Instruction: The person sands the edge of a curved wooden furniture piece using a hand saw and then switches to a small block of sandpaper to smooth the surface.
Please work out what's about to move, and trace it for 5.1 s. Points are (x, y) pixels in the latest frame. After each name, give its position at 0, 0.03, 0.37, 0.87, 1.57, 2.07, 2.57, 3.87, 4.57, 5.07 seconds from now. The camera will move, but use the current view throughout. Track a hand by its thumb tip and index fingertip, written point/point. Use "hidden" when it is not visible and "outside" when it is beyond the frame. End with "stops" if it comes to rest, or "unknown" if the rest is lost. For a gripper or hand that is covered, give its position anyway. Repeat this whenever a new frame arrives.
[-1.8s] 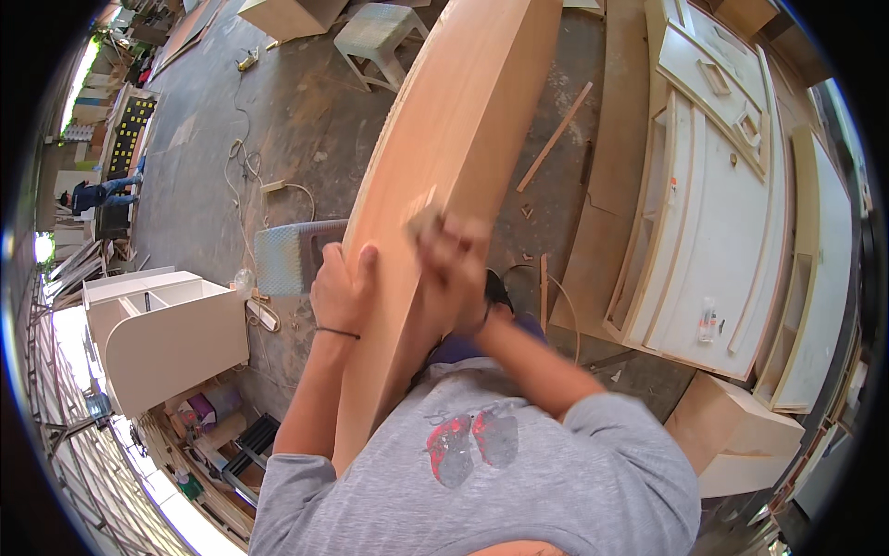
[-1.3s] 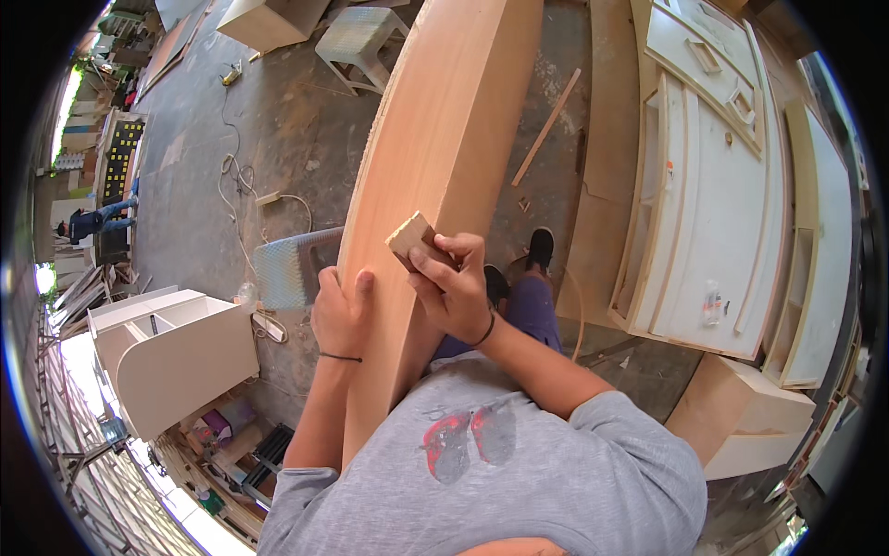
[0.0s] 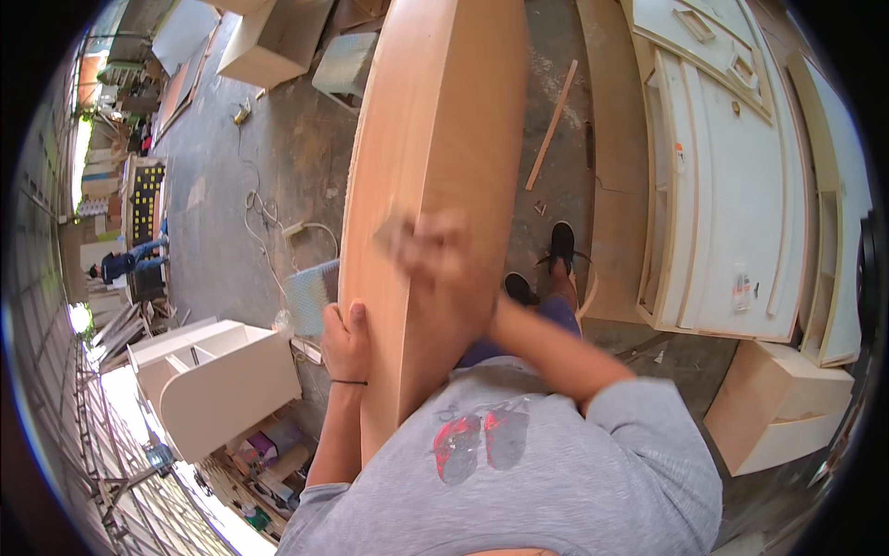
small sanding block: (393, 235) (385, 278) (423, 86) (421, 110) (416, 126) (444, 5) outside outside (399, 161) (398, 155)
long wooden furniture panel: (424, 188) (427, 190) (423, 216) (424, 207) (435, 157) (441, 118) (455, 112) (441, 119) (438, 119) (437, 113)
left hand: (357, 303)/(345, 311) (357, 303)/(346, 311) (358, 292)/(349, 306) (355, 296)/(347, 312) (374, 185)/(358, 202) (372, 186)/(355, 213) (381, 184)/(365, 211) (373, 188)/(358, 219) (358, 198)/(354, 225) (345, 198)/(352, 217)
right hand: (409, 225)/(396, 211) (409, 251)/(397, 238) (425, 109)/(412, 91) (424, 137)/(412, 125) (424, 149)/(420, 141) (438, 20)/(441, 11) outside outside (428, 151)/(412, 131) (430, 176)/(407, 159)

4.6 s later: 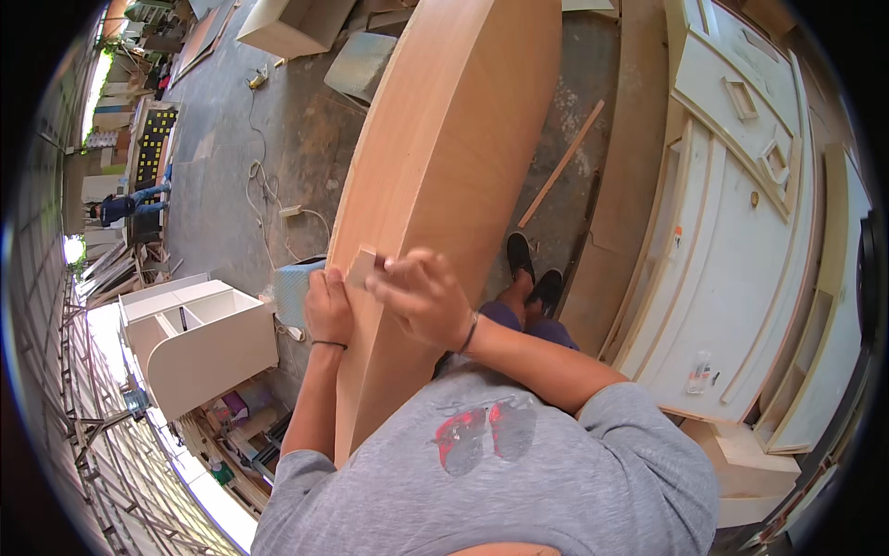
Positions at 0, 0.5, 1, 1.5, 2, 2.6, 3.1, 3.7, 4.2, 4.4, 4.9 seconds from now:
small sanding block: (367, 267) (368, 256) (392, 213) (456, 78) (502, 11) (467, 21) (449, 59) outside outside outside outside
long wooden furniture panel: (424, 188) (424, 182) (436, 178) (439, 155) (466, 117) (455, 93) (462, 70) (466, 72) (468, 89) (461, 100) (469, 103)
left hand: (335, 267)/(332, 282) (324, 266)/(331, 275) (321, 271)/(334, 275) (379, 103)/(386, 105) (427, 33)/(431, 56) (386, 50)/(392, 75) (382, 58)/(392, 85) (390, 53)/(394, 76) (393, 54)/(395, 80) (396, 58)/(402, 84) (409, 45)/(413, 74)
right hand: (396, 255)/(381, 240) (395, 276)/(375, 264) (423, 230)/(401, 216) (460, 99)/(448, 81) (497, 28)/(501, 30) (481, 17)/(483, 20) (465, 47)/(466, 45) outside outside (493, 1)/outside outside

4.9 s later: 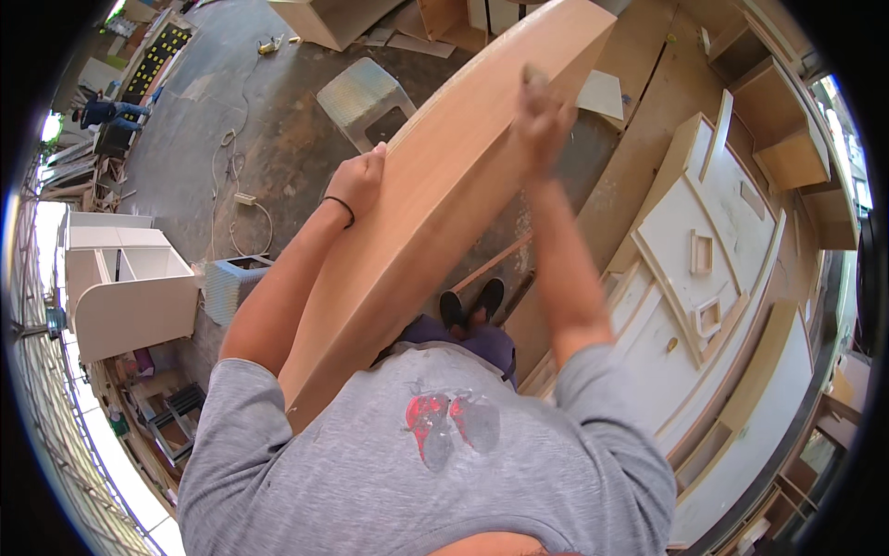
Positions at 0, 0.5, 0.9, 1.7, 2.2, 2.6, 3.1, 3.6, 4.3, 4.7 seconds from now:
small sanding block: (533, 81) (543, 79) (541, 83) (494, 106) (586, 24) (602, 17) (602, 18) (559, 56) (597, 16) (595, 21)
long wooden furniture panel: (417, 222) (414, 227) (416, 220) (443, 182) (460, 157) (476, 150) (479, 140) stops
left hand: (384, 147)/(380, 170) (388, 141)/(388, 162) (385, 135)/(387, 158) (432, 92)/(410, 119) (430, 101)/(400, 130) (428, 109)/(398, 138) (429, 113)/(398, 141) (425, 119)/(394, 147) (414, 115)/(386, 143) (416, 113)/(387, 142)
right hand: (516, 105)/(520, 97) (511, 110)/(513, 98) (507, 109)/(506, 96) (493, 123)/(500, 110) (566, 43)/(565, 42) (576, 35)/(578, 31) (586, 34)/(590, 31) (560, 55)/(567, 51) (577, 33)/(584, 27) (580, 32)/(584, 31)

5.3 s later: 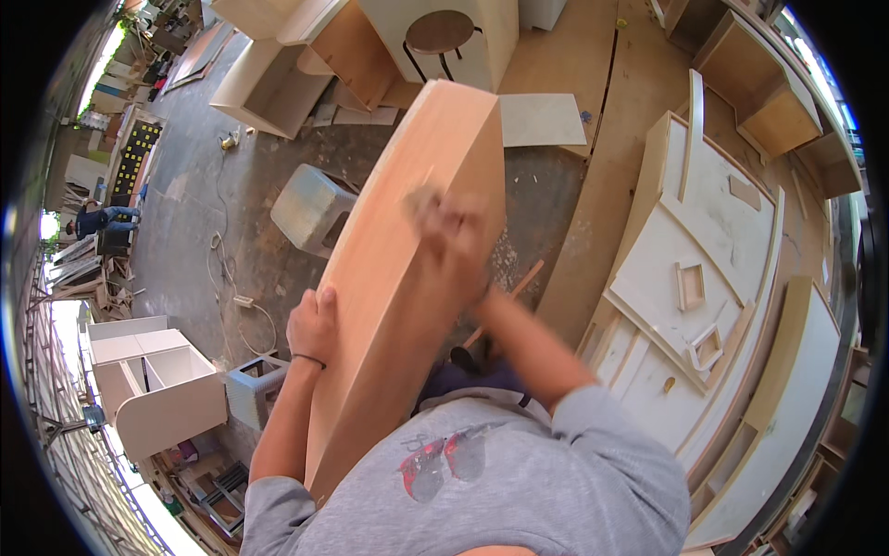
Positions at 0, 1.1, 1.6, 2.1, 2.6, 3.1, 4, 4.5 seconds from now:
small sanding block: (422, 204) (433, 190) (369, 332) (342, 385) (401, 261) (483, 105) (561, 51) (512, 113)
long wooden furniture panel: (389, 292) (384, 315) (391, 309) (384, 322) (390, 308) (394, 292) (395, 286) (403, 267)
left hand: (330, 283)/(318, 309) (329, 266)/(330, 289) (319, 255)/(342, 280) (333, 244)/(356, 258) (343, 254)/(356, 269) (330, 284)/(332, 303) (329, 298)/(325, 309) (392, 224)/(374, 242)
right hand: (445, 190)/(450, 184) (429, 214)/(429, 202) (388, 318)/(378, 309) (377, 364)/(365, 357) (419, 271)/(407, 264) (465, 160)/(457, 147) (558, 66)/(557, 56) (532, 115)/(515, 110)

